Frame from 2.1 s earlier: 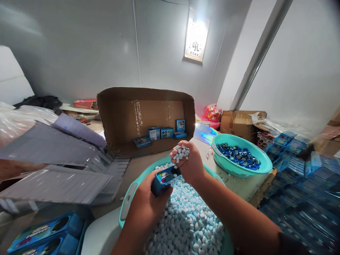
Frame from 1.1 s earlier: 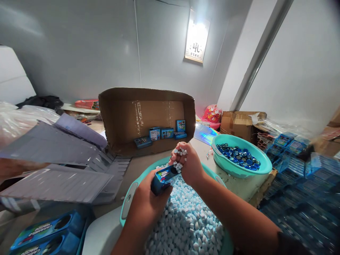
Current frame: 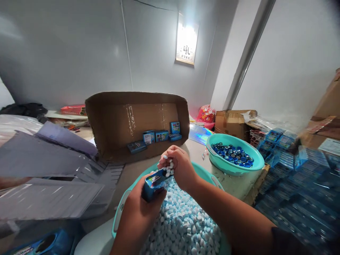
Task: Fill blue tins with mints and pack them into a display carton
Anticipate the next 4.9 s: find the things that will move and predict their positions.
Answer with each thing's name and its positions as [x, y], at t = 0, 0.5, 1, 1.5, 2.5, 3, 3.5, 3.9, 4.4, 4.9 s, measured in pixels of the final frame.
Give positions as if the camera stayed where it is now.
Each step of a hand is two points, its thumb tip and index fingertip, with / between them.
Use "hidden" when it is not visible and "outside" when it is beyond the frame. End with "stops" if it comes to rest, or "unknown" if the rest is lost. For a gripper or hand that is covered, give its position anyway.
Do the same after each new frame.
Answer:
blue mint tin: [156, 185] [157, 185] [148, 182] [149, 182] [141, 179] [146, 179] [159, 184] [158, 184] [158, 184] hidden
handful of blue and white mints: [169, 167] [165, 175] hidden hidden hidden hidden hidden hidden hidden hidden
handful of blue and white mints: hidden hidden hidden hidden hidden [168, 173] [171, 160] [169, 166] [170, 166] [169, 172]
left hand: [164, 187]/[157, 176] [165, 187]/[157, 176] [159, 182]/[150, 174] [159, 182]/[151, 173] [153, 182]/[140, 176] [156, 182]/[145, 175] [165, 190]/[159, 179] stops
right hand: [168, 153]/[169, 156] [165, 149]/[165, 159] [152, 168]/[151, 170] [157, 164]/[152, 168] [157, 212]/[157, 183] [167, 183]/[174, 179] [166, 146]/[166, 151] [164, 150]/[164, 155] [164, 152]/[164, 167] [162, 151]/[163, 165]

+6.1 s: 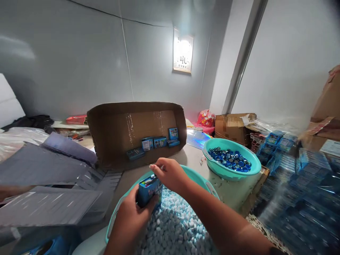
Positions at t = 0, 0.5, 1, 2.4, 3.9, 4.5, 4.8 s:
blue mint tin: [149, 191] hidden hidden [108, 194] outside stops
right hand: [150, 167]/[156, 175] [154, 176]/[159, 181] [151, 175]/[154, 175] [145, 179]/[143, 181] [156, 193]/[156, 192] [115, 214]/[110, 218] [90, 243]/[78, 249]

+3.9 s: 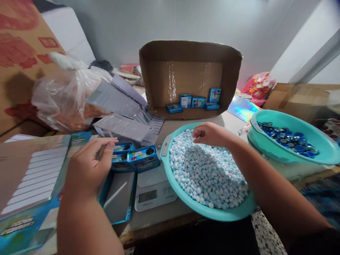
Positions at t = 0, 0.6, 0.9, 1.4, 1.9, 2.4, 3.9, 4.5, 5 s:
left hand: [115, 144]/[118, 142] [131, 148]/[133, 145] [129, 147]/[130, 145] [122, 143]/[123, 139] [145, 161]/[145, 149] [151, 168]/[148, 153] [130, 149]/[134, 144] [109, 141]/[118, 138] [115, 142]/[122, 139]
right hand: [195, 142]/[195, 141] [167, 143]/[163, 144] [152, 154]/[145, 154] [178, 162]/[172, 150] [184, 157]/[176, 158] [165, 149]/[159, 150] [183, 141]/[177, 143] [189, 142]/[182, 143] [188, 142]/[182, 142]

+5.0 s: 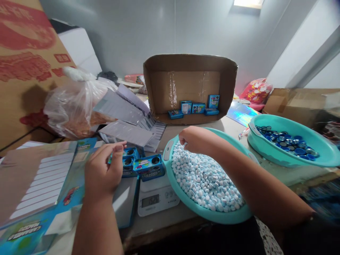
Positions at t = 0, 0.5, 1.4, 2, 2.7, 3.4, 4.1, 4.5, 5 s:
left hand: [121, 146]/[127, 143] [126, 148]/[131, 146] [139, 154]/[141, 150] [155, 165]/[153, 153] [162, 172]/[160, 153] [151, 162]/[150, 151] [144, 159]/[146, 151] [151, 160]/[151, 152] [147, 157]/[148, 152]
right hand: [188, 145]/[183, 145] [162, 154]/[158, 152] [179, 157]/[174, 151] [181, 159]/[174, 154] [180, 159]/[174, 155] stops

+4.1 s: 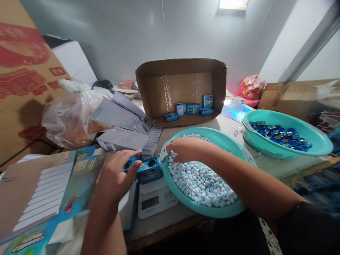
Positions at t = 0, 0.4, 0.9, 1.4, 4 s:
blue mint tin: [149, 170] [149, 170] [149, 170] [148, 169] [129, 181]
left hand: [140, 162]/[142, 155] [147, 163]/[147, 155] [142, 160]/[144, 155] [150, 164]/[149, 159] [137, 183]/[119, 165]
right hand: [176, 161]/[170, 156] [176, 160]/[170, 155] [175, 162]/[171, 157] [175, 163]/[172, 156] [169, 161]/[167, 159]

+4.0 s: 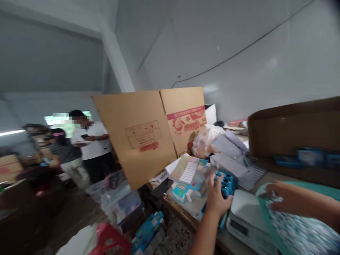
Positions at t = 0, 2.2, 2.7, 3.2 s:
blue mint tin: [225, 191] [217, 182] [220, 180] [220, 180]
blue mint tin: [287, 162] [294, 166] [296, 170] [300, 177]
left hand: [229, 198]/[221, 176] [218, 182]/[212, 174] unknown
right hand: [269, 202]/[266, 198] [292, 174]/[293, 170] unknown

